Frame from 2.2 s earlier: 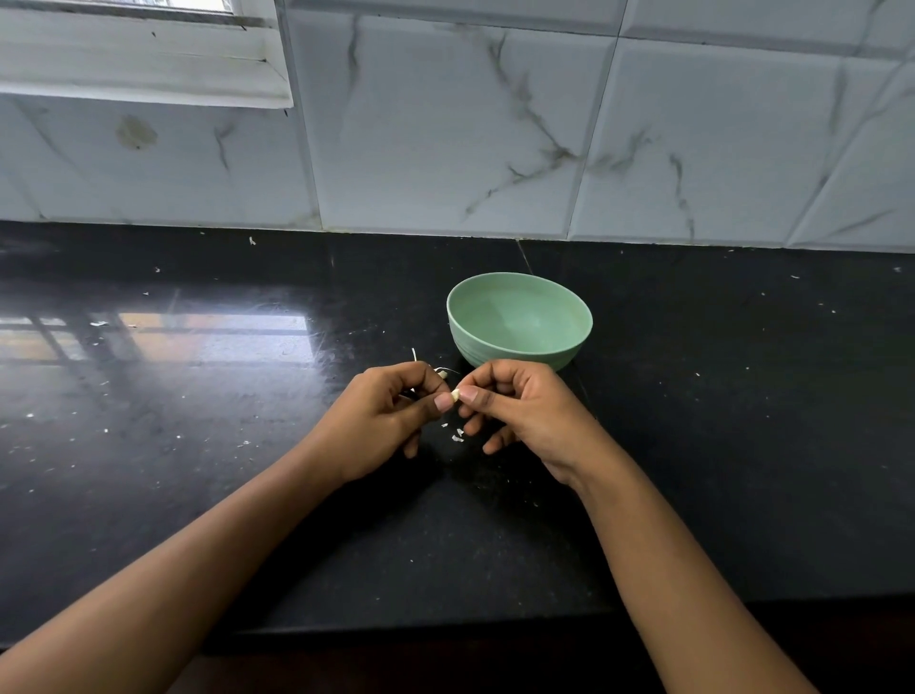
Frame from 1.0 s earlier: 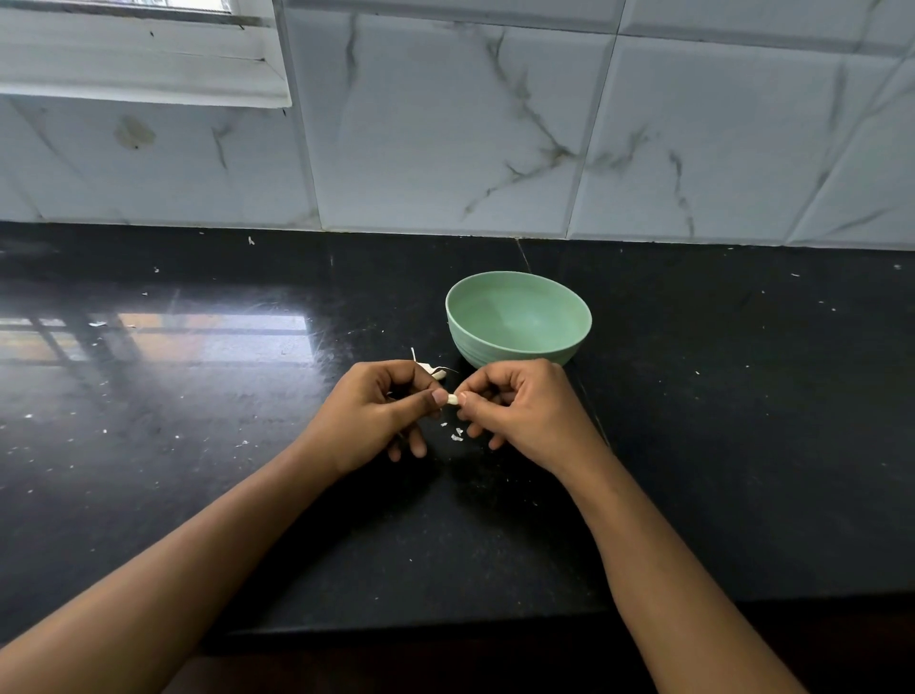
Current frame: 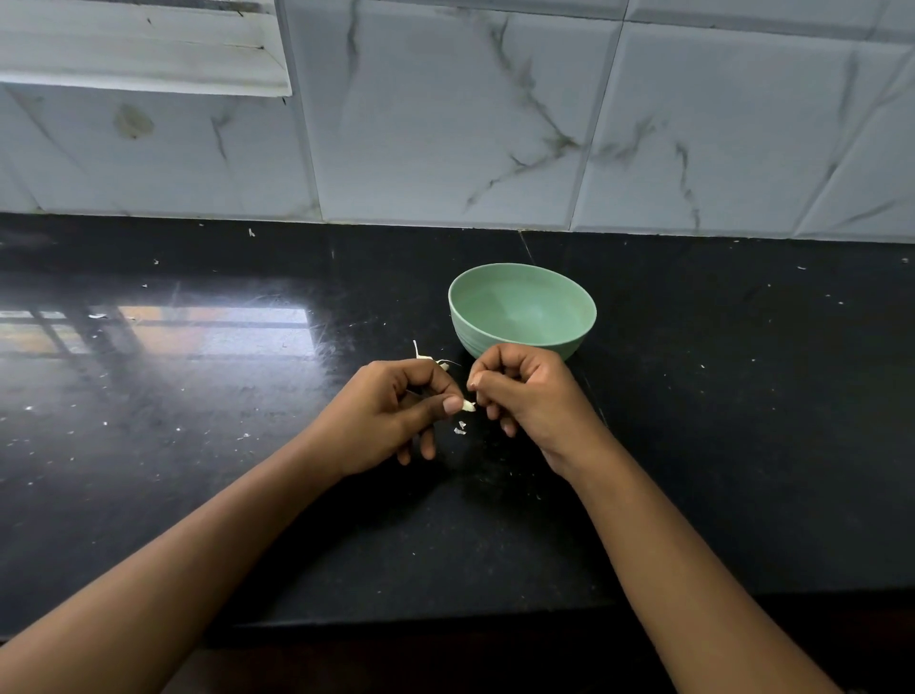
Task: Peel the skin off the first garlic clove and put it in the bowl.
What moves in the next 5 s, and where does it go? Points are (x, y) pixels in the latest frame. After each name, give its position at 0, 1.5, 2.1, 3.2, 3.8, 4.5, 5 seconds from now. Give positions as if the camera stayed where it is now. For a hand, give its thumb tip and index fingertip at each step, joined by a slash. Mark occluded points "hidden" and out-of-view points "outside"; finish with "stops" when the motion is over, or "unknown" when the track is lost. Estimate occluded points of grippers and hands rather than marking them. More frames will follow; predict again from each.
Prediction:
small garlic clove: (466, 406) (454, 381) (459, 391) (450, 371) (450, 372) (453, 374) (458, 383)
left hand: (458, 398)/(457, 406) (450, 390)/(449, 383) (454, 392)/(454, 391) (450, 373)/(451, 378) (445, 379)/(448, 378) (448, 383)/(446, 380) (455, 388)/(451, 381)
right hand: (469, 380)/(473, 386) (457, 379)/(455, 373) (458, 386)/(460, 395) (465, 389)/(471, 381) (463, 379)/(462, 366) (459, 377)/(459, 380) (456, 379)/(455, 381)

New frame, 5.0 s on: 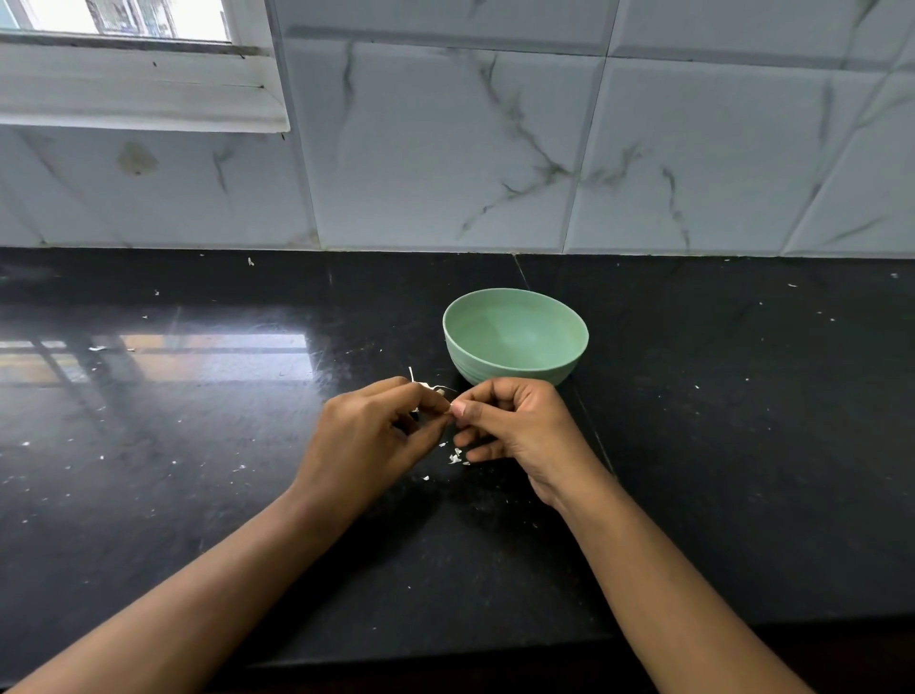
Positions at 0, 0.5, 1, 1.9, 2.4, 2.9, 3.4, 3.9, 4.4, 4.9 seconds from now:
small garlic clove: (452, 411) (450, 406) (447, 398) (449, 398) (440, 392) (444, 397) (444, 397) (450, 406) stops
left hand: (449, 416)/(445, 409) (444, 406)/(448, 405) (441, 404)/(442, 402) (443, 404)/(445, 404) (436, 395)/(439, 407) (439, 399)/(440, 410) (440, 399)/(441, 410) (446, 406)/(443, 417) (449, 415)/(453, 401) (450, 415)/(449, 405)
right hand: (450, 406)/(448, 410) (452, 405)/(451, 404) (453, 400)/(448, 400) (444, 403)/(450, 408) (466, 407)/(455, 408) (484, 389)/(458, 402) (459, 413)/(454, 400) (452, 405)/(444, 399) stops

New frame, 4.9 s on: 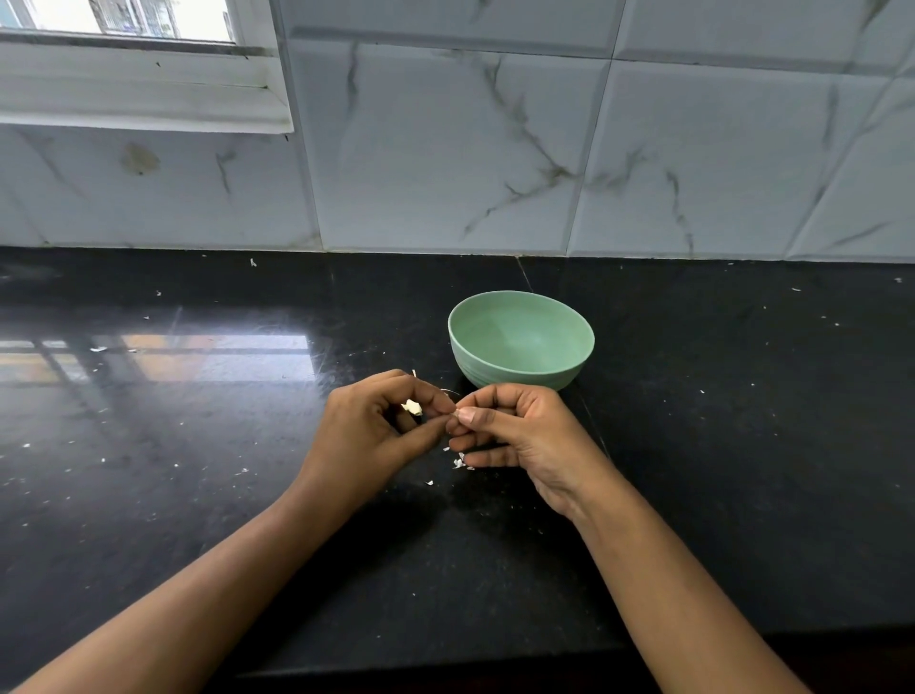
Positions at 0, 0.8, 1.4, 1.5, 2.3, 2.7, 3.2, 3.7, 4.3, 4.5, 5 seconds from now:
left hand: (455, 420)/(455, 409) (444, 415)/(455, 406) (442, 411)/(445, 408) (440, 410)/(443, 410) (438, 400)/(445, 404) (439, 397)/(446, 410) (443, 407)/(441, 415) (438, 413)/(441, 422) (437, 405)/(437, 419) (435, 406)/(427, 425) (430, 406)/(428, 423)

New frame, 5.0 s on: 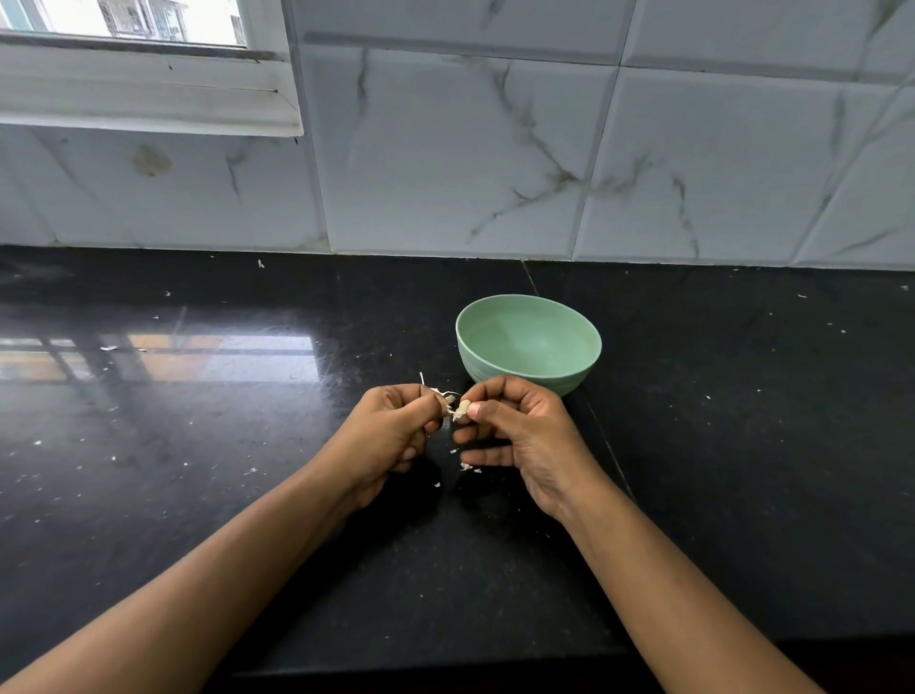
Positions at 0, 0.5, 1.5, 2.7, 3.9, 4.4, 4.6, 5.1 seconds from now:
left hand: (438, 408)/(436, 425) (442, 429)/(450, 424) (464, 402)/(467, 412) (463, 425)/(458, 433) (462, 431)/(463, 423) (467, 434)/(472, 430) (461, 430)/(467, 432) (471, 432)/(468, 425)
right hand: (461, 408)/(461, 402) (470, 408)/(470, 408) (461, 409)/(462, 404) (468, 409)/(464, 412) (467, 416)/(463, 431) (473, 425)/(477, 438) stops

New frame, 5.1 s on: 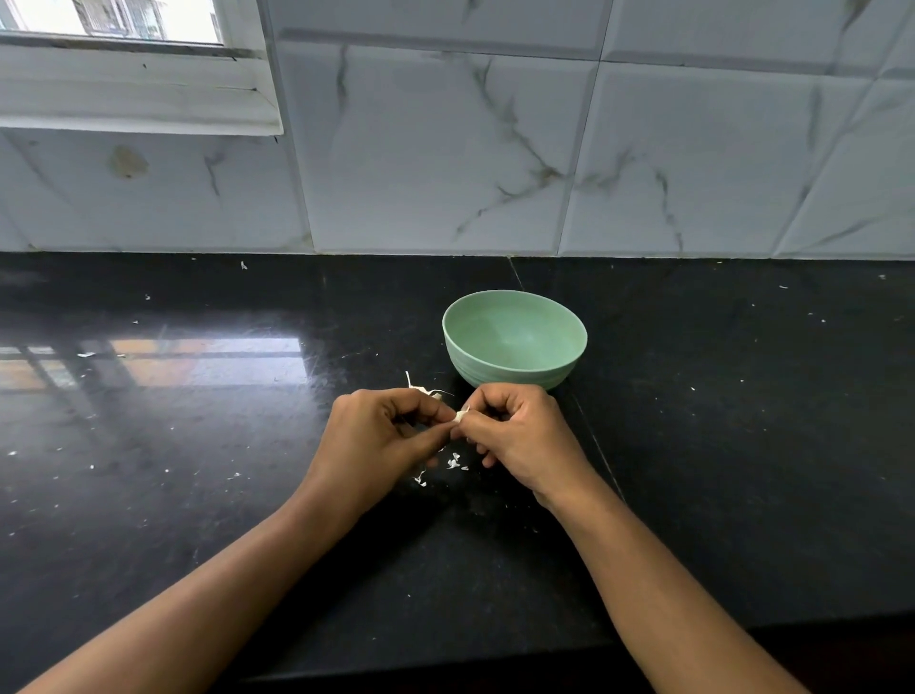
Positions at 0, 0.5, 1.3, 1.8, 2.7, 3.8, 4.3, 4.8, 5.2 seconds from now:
small garlic clove: (459, 415) (456, 411) (441, 406) (441, 408) (443, 410) (453, 411) stops
left hand: (457, 430)/(453, 422) (455, 422)/(450, 422) (438, 408)/(437, 416) (436, 412)/(435, 418) (438, 415)/(432, 423) (461, 430)/(457, 402) (444, 409)/(447, 407) (443, 407)/(446, 415) (447, 409)/(447, 415)
right hand: (454, 421)/(460, 434) (440, 417)/(458, 429) (464, 434)/(458, 429) (451, 436)/(463, 427) (452, 417)/(448, 404) (458, 405)/(456, 406) (455, 402)/(451, 411) (454, 402)/(452, 410) (459, 403)/(453, 419)

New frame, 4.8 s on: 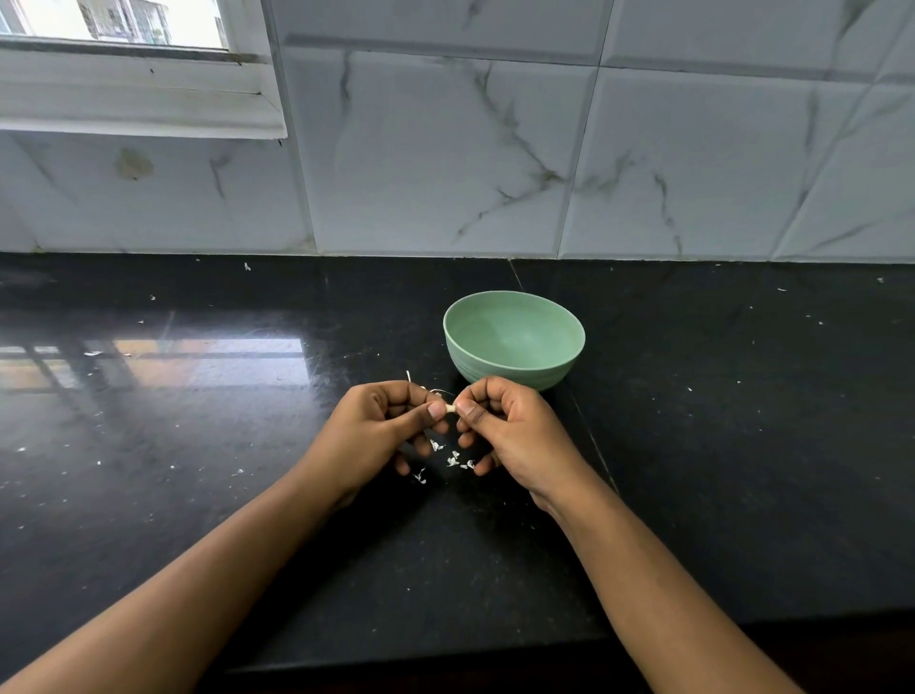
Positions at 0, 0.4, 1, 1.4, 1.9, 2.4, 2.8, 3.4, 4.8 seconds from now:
left hand: (442, 406)/(445, 414) (447, 408)/(447, 413) (445, 408)/(450, 411) (437, 408)/(441, 404) (439, 419)/(437, 402) (447, 427)/(443, 409) (464, 429)/(447, 421) (431, 407)/(440, 396) (452, 414)/(457, 395)
right hand: (454, 401)/(452, 408) (458, 402)/(452, 417) (459, 407)/(450, 419) (460, 413)/(460, 414) (461, 416)/(462, 415) (447, 408)/(446, 412) (456, 396)/(452, 415) (469, 400)/(450, 385) (454, 393)/(451, 411)

